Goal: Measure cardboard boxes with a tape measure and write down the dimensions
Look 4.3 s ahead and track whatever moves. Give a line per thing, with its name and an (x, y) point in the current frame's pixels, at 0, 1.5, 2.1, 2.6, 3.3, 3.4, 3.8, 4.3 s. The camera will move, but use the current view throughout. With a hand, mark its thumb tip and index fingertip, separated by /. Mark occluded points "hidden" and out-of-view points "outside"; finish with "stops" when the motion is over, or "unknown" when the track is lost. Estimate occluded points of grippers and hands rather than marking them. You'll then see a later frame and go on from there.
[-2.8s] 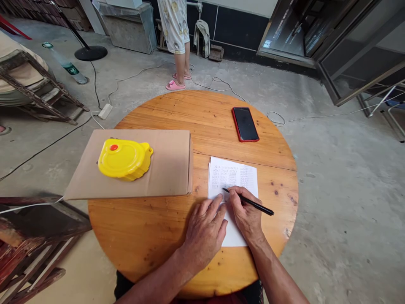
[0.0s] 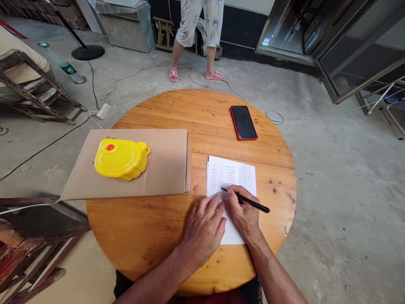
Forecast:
black pen: (247, 200) (251, 201) (250, 200) (253, 201) (265, 204) (262, 210) (239, 195) hidden
left hand: (222, 217)/(226, 203) (222, 217)/(226, 204) (222, 217)/(226, 204) (222, 217)/(226, 204) (222, 218)/(227, 207) (222, 219)/(227, 208) (221, 224)/(227, 213) (84, 249)/(86, 228)
right hand: (230, 190)/(225, 192) (234, 190)/(230, 191) (233, 189)/(229, 191) (235, 189)/(231, 192) (253, 196)/(252, 185) (256, 203)/(252, 190) (253, 199)/(239, 183) (198, 203)/(194, 180)

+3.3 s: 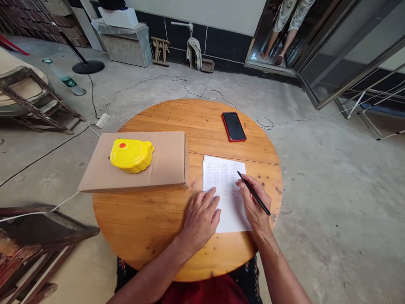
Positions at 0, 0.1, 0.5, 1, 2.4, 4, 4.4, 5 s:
black pen: (254, 193) (251, 200) (233, 192) hidden (230, 196) stops
yellow tape measure: (132, 155) (132, 155) (132, 155) (132, 155) (237, 251) (279, 270) (264, 185) (250, 156)
left hand: (217, 209)/(221, 198) (217, 209)/(221, 199) (216, 213)/(221, 203) (104, 224)/(106, 207) (109, 303)/(112, 281) outside (51, 194)/(69, 195) (81, 189)/(86, 191)
right hand: (242, 185)/(241, 177) (245, 192)/(241, 181) (244, 190)/(231, 178) (195, 187)/(192, 169) (253, 287)/(225, 231) (294, 254)/(243, 217) unknown

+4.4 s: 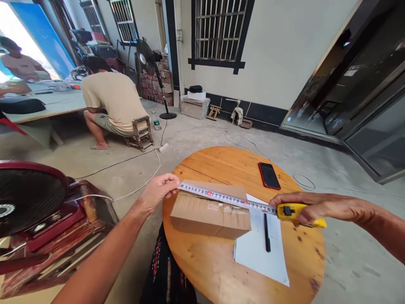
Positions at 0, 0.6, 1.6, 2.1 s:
yellow tape measure: (297, 214) (287, 195) (286, 196) (290, 199)
left hand: (182, 182)/(180, 186) (189, 184)/(182, 187) (174, 203)/(171, 193) (188, 208)/(177, 192)

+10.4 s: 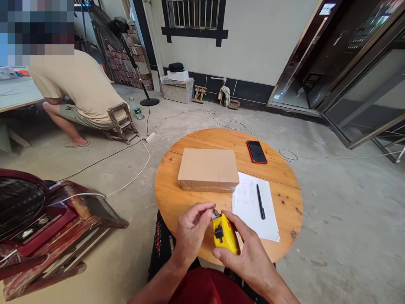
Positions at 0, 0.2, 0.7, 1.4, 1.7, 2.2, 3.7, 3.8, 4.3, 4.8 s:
black pen: (261, 202) (261, 202) (261, 202) (261, 202) (261, 202) (267, 207) (286, 215) (286, 215) (286, 212) (275, 199)
yellow tape measure: (225, 236) (222, 229) (207, 161) (203, 163) stops
brown cardboard box: (208, 170) (208, 170) (208, 170) (205, 171) (196, 170) stops
left hand: (210, 210)/(213, 206) (206, 213)/(213, 212) (184, 205)/(181, 196) (188, 190)/(181, 179) (176, 192)/(163, 181) (239, 237)/(246, 224) (239, 229)/(245, 222) (242, 228)/(246, 221) (251, 215)/(257, 212) (252, 212)/(255, 209)
right hand: (219, 250)/(219, 212) (217, 242)/(217, 208) (206, 172)/(201, 152) (230, 179)/(230, 172) (242, 189)/(237, 185) (274, 211)/(261, 211) (276, 210)/(268, 209) (274, 210)/(268, 209) (273, 207)/(267, 205) (259, 195)/(256, 198)

